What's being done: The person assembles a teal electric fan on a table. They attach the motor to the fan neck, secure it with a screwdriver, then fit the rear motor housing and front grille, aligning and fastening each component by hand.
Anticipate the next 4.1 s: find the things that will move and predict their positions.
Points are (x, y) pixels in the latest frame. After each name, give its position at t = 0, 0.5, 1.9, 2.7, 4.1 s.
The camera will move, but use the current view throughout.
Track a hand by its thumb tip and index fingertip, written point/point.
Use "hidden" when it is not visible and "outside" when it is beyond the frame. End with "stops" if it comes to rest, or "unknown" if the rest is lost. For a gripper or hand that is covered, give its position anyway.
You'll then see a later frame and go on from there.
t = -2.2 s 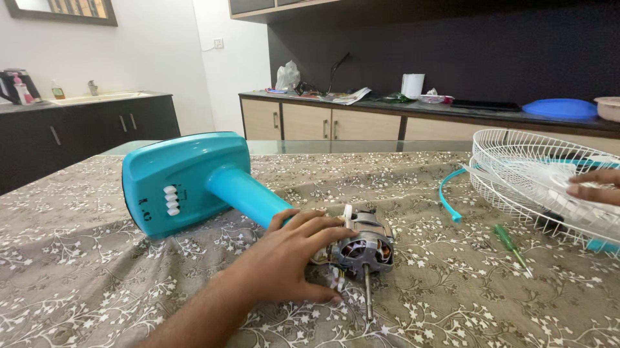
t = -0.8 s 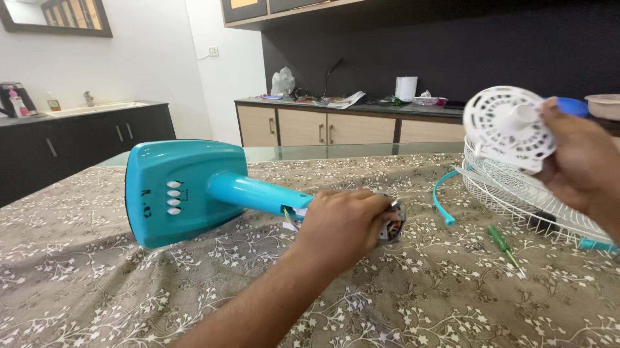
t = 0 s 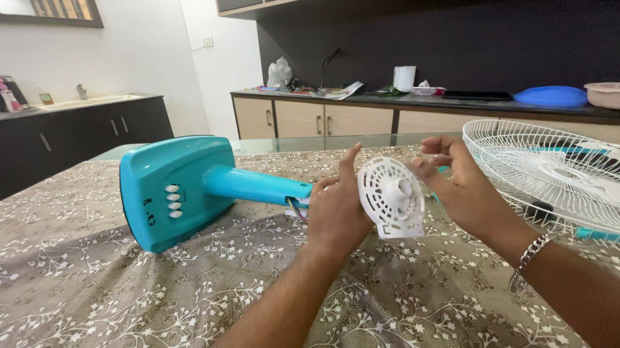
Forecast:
teal fan body with motor: (219, 182) (221, 180) (205, 186) (189, 200) (189, 197)
white slotted round motor cover: (391, 197) (382, 194) (379, 178) (385, 191) (367, 200)
left hand: (383, 198)/(350, 143) (367, 184)/(343, 131) (307, 199)/(306, 182) (407, 231)/(351, 165) (369, 245)/(353, 173)
right hand: (415, 162)/(422, 149) (402, 187)/(399, 174) (401, 157)/(394, 152) (386, 160)/(383, 156) (378, 179)/(373, 170)

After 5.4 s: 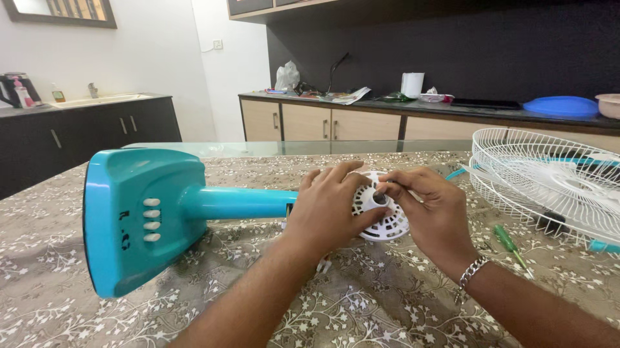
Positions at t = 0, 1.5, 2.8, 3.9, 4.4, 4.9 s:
left hand: (387, 213)/(368, 180) (380, 207)/(377, 197) stops
right hand: (386, 189)/(380, 182) (368, 253)/(393, 169) (371, 259)/(383, 179) (376, 253)/(392, 176) (466, 221)/(477, 225) (472, 255)/(482, 253)

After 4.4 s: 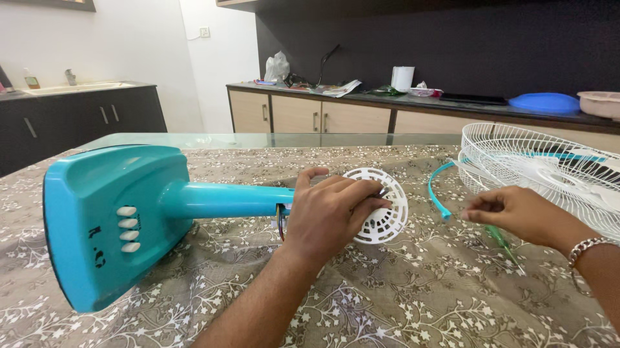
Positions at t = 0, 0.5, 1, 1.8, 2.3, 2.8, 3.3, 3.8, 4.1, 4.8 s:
small metal screw: hidden hidden (455, 214) (385, 173) hidden hidden hidden hidden hidden hidden
right hand: (461, 215)/(470, 219) (466, 250)/(475, 248) (459, 230)/(464, 237) (394, 177)/(387, 171) (380, 192)/(373, 179) (378, 195)/(372, 182) (378, 195)/(368, 184) (375, 189)/(370, 180) (378, 193)/(370, 182) (377, 188)/(373, 179)

